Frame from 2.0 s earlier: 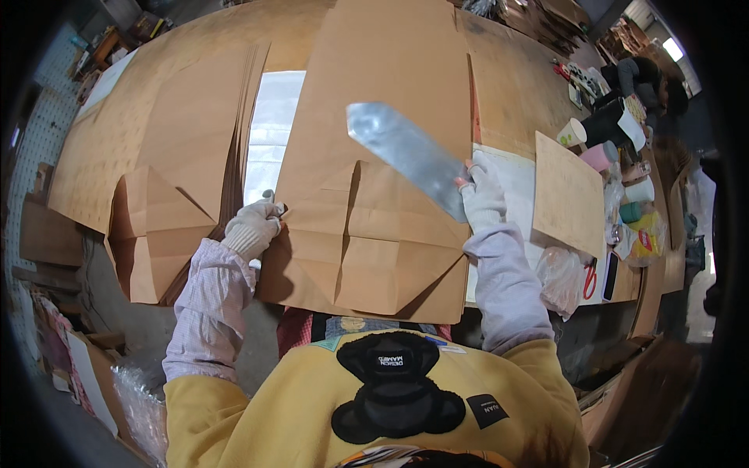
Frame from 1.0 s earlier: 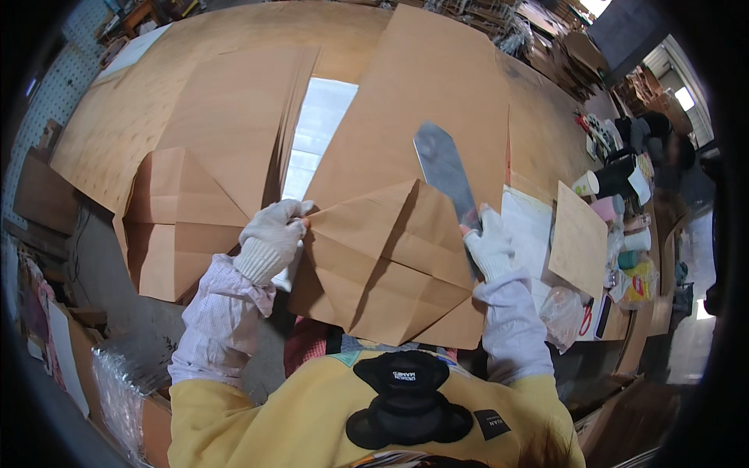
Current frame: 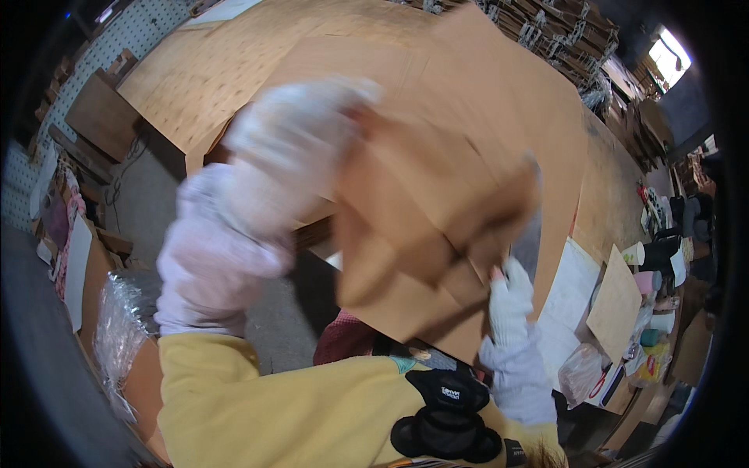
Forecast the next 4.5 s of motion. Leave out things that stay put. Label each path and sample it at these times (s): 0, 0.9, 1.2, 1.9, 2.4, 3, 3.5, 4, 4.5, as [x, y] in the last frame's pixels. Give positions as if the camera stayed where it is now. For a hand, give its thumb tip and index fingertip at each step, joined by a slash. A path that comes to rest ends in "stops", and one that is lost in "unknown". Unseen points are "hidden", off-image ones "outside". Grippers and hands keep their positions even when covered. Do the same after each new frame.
brown paper bag: [439, 164] [330, 117] stops
brown paper bag: [550, 152] [550, 152] [550, 152] [548, 252] [551, 254] [549, 254] [546, 218] [528, 200] [564, 219]
left hand: [331, 120]/[364, 97] [230, 182]/[241, 147] [405, 248]/[428, 228] [378, 238]/[405, 226] [378, 240]/[405, 223] [372, 237]/[399, 222] [386, 222]/[378, 227] [401, 214]/[384, 219] [480, 294]/[509, 264]
right hand: [501, 266]/[505, 265] [467, 299]/[488, 276] [526, 306]/[541, 299] [523, 324]/[531, 313] [522, 322]/[528, 311] [531, 315]/[534, 307] [525, 307]/[527, 311] [525, 301]/[548, 284] [459, 269]/[482, 231]

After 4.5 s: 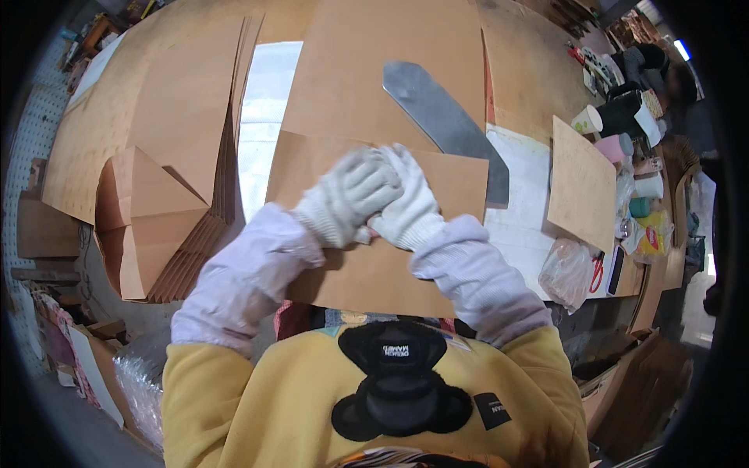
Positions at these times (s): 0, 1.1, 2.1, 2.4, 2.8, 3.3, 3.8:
brown paper bag: [380, 123] [383, 119] [383, 135] [389, 142] [381, 150] [379, 144] [380, 140]
left hand: [387, 236]/[405, 191] [332, 227]/[345, 175] [326, 198]/[331, 182] [358, 183]/[362, 168] [393, 248]/[396, 227] [383, 223]/[381, 199] [398, 186]/[399, 145]
right hand: [364, 213]/[369, 163] [402, 235]/[413, 182] [390, 278]/[392, 266] [447, 312]/[464, 267] [507, 252]/[472, 212] [425, 248]/[439, 201] [425, 242]/[440, 201]

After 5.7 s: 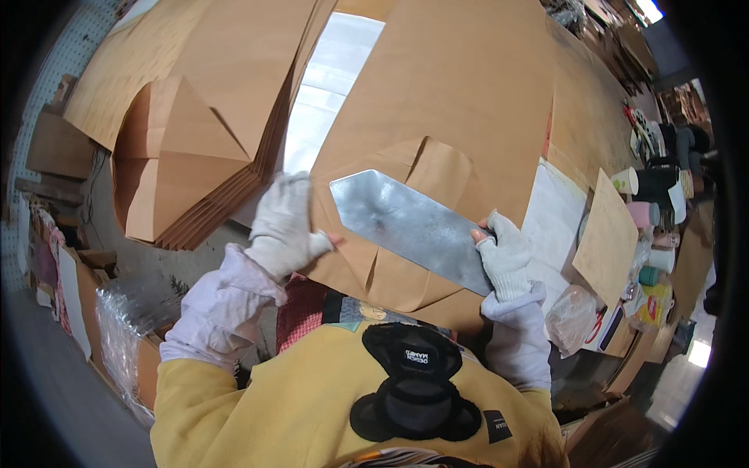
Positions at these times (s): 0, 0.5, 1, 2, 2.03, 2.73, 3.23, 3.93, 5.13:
flat metal plate with pointed ends: [411, 228] [403, 221] [397, 217] [411, 205] [411, 203] [325, 177] [403, 217] [501, 151] [501, 151]
brown paper bag: [439, 129] [439, 129] [439, 129] [438, 136] [438, 135] [439, 138] [439, 128] [356, 100] [229, 73]
brown paper bag: hidden hidden hidden hidden hidden hidden hidden [491, 22] [441, 165]
left hand: [335, 235]/[315, 186] [339, 252]/[356, 215] [323, 247]/[352, 216] [352, 222]/[353, 205] [350, 220]/[349, 203] [361, 233]/[395, 198] [326, 188]/[319, 164] [232, 101]/[247, 77] [333, 190]/[343, 156]
right hand: [475, 231]/[482, 225] [465, 215]/[472, 211] [407, 248]/[428, 205] [447, 265]/[461, 253] [445, 262]/[463, 250] [428, 254]/[446, 222] [462, 237]/[485, 214] [460, 210]/[465, 196] [504, 251]/[516, 245]

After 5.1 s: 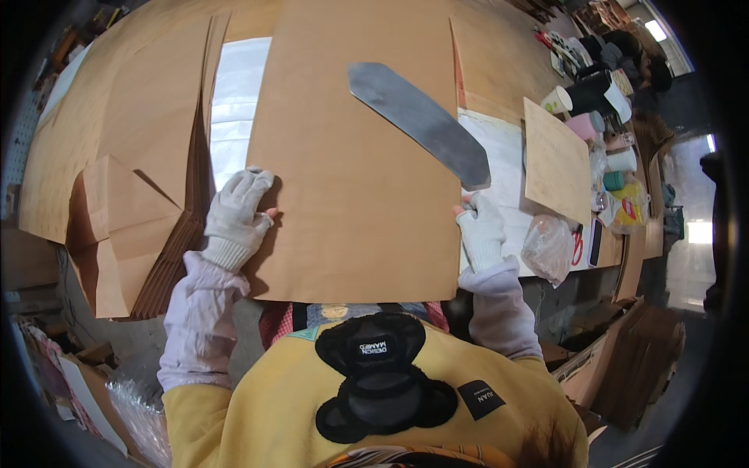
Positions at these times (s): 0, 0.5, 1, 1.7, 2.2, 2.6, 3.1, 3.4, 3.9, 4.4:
brown paper bag: [355, 152] [370, 154] [352, 115] [335, 111] [359, 114] [357, 116] [371, 106] [367, 107] [382, 122] [406, 137]
left hand: [270, 211]/[267, 177] [249, 215]/[266, 183] [253, 190]/[253, 203] [257, 179]/[252, 193] [367, 215]/[386, 172] [294, 208]/[277, 162] [315, 197]/[323, 150] [317, 179]/[319, 144] [316, 197]/[317, 183] [317, 139]/[323, 117]
right hand: [455, 209]/[465, 199] [459, 208]/[462, 201] [444, 205]/[447, 198] [443, 197]/[458, 168] [333, 205]/[340, 153] [415, 212]/[432, 166] [404, 240]/[413, 198] [370, 212]/[375, 177] [376, 233]/[378, 216] [367, 301]/[361, 282]

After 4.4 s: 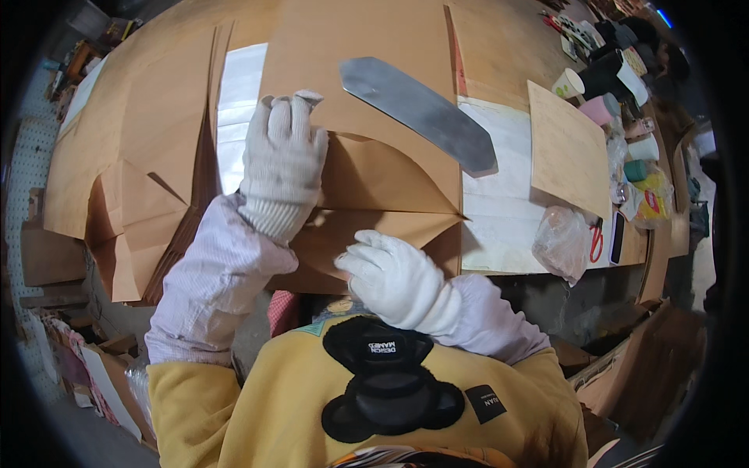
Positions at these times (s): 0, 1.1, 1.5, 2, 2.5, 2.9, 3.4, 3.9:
brown paper bag: [357, 123] [355, 137] [357, 129] [345, 130] [322, 127] [334, 120] [337, 121] [331, 133]
left hand: [303, 135]/[307, 113] [345, 193]/[357, 170] [368, 182]/[364, 143] [222, 193]/[256, 181] [203, 202]/[244, 172] [274, 221]/[275, 181] [304, 222]/[293, 179] [308, 226]/[297, 183]
right hand: [353, 292]/[346, 272] [404, 231]/[411, 181] [404, 230]/[414, 182] [367, 220]/[360, 190] [308, 238]/[296, 223] [310, 233]/[314, 221] [324, 160]/[328, 138] [374, 148]/[379, 127]

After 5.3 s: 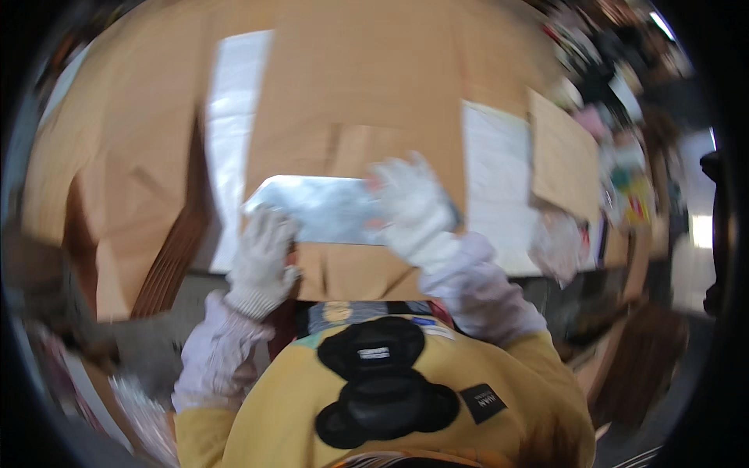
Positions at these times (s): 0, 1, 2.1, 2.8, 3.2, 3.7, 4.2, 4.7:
flat metal plate with pointed ends: [345, 209] [351, 210] [266, 203] [413, 104] [423, 111] stops
brown paper bag: [357, 129] [357, 127] [359, 124] [346, 112] [211, 113] [158, 151] [146, 131] [146, 131]
left hand: [285, 265]/[296, 224] [296, 241]/[302, 224] [337, 243]/[358, 195] [246, 195]/[247, 186] [75, 170]/[77, 147] [99, 253]/[100, 254] [220, 227]/[220, 191] [251, 206]/[252, 177]
right hand: [374, 223]/[374, 186] [412, 236]/[400, 227] [371, 246]/[374, 200] [444, 183]/[453, 164] [334, 155]/[333, 128] [197, 211]/[185, 195] [447, 215]/[462, 193] [457, 212]/[460, 200]

